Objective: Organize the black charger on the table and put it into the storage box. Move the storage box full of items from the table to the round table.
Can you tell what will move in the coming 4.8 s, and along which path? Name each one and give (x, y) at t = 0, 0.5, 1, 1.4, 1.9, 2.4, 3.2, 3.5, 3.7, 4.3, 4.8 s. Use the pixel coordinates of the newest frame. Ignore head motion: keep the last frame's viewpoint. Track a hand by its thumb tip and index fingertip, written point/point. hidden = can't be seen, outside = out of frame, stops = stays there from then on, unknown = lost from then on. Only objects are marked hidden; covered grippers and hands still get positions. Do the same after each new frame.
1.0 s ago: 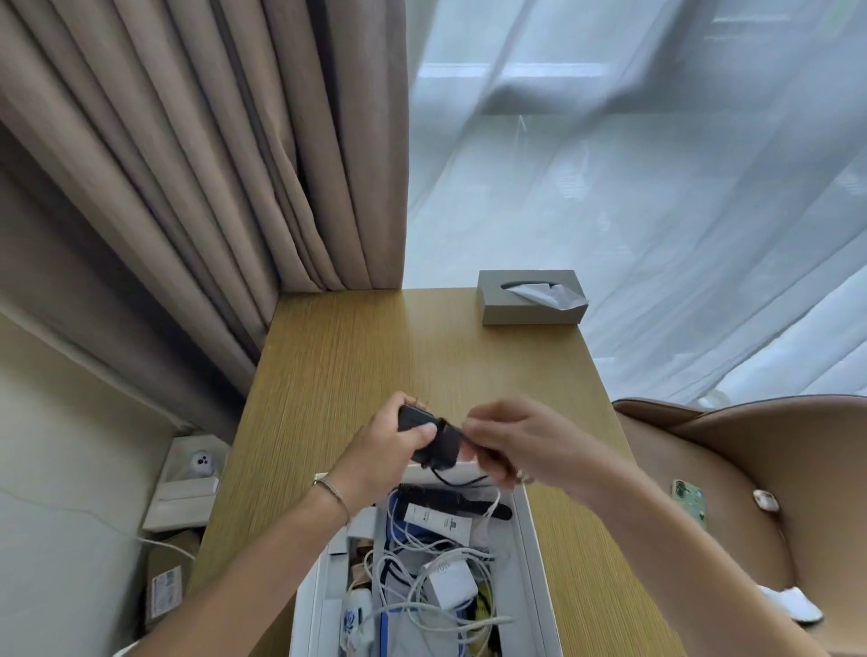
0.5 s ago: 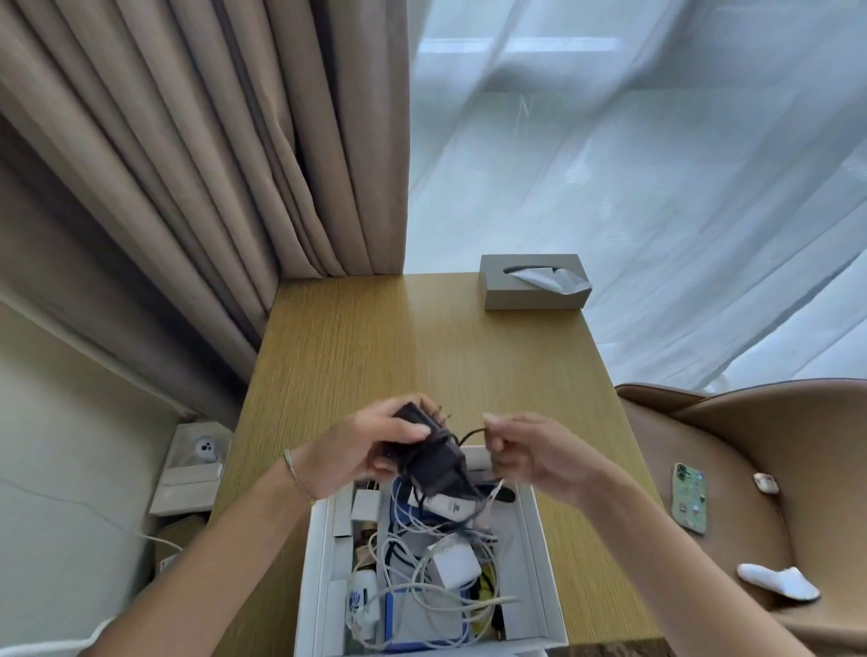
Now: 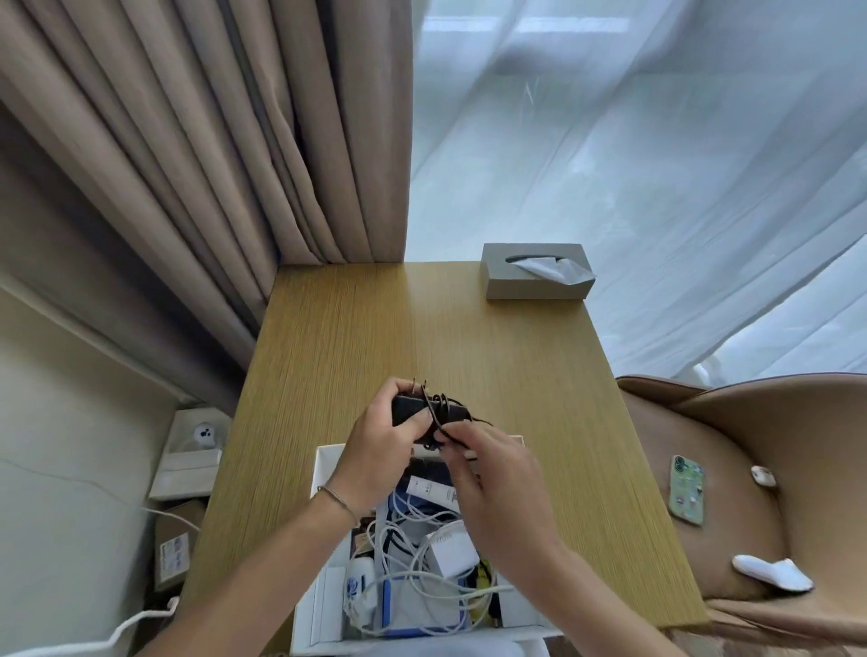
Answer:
black charger with cable: (427, 416) (410, 488) (405, 510) (402, 517) (405, 516) (405, 517) (460, 533) (515, 632) outside hidden hidden
white storage box: (424, 545) (424, 545) (424, 545) (424, 545) (430, 545) (442, 549) (466, 582) outside outside hidden hidden
left hand: (428, 407)/(428, 401) (397, 475)/(407, 481) (347, 480)/(363, 486) (331, 495)/(344, 501) (324, 533)/(290, 577) (307, 543)/(288, 581) (368, 490)/(339, 520) (426, 535)/(390, 563) (483, 623)/(441, 648) outside unknown
right hand: (450, 444)/(435, 439) (437, 509)/(432, 495) (421, 530)/(420, 506) (411, 539)/(411, 506) (521, 513)/(560, 545) (537, 507)/(557, 544) (608, 642)/outside outside outside unknown

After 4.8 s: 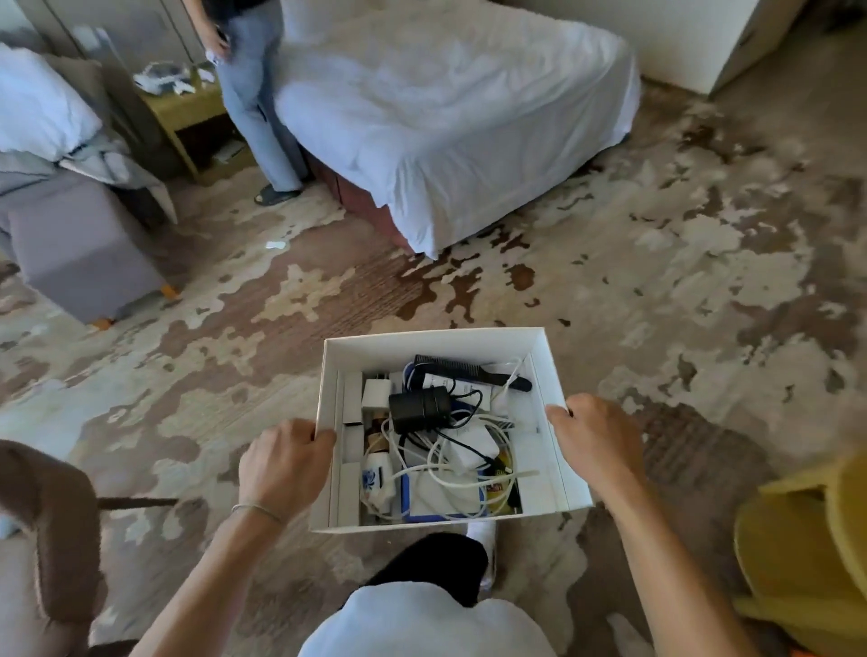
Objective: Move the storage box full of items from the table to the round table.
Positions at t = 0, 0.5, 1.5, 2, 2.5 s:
black charger with cable: (420, 409) (609, 369) outside outside outside
white storage box: (444, 428) (625, 396) outside outside outside
left hand: (323, 430)/(309, 468) (518, 355)/(505, 378) (834, 361)/(815, 374) outside outside
right hand: (559, 409)/(582, 435) (750, 423)/(772, 455) outside outside outside

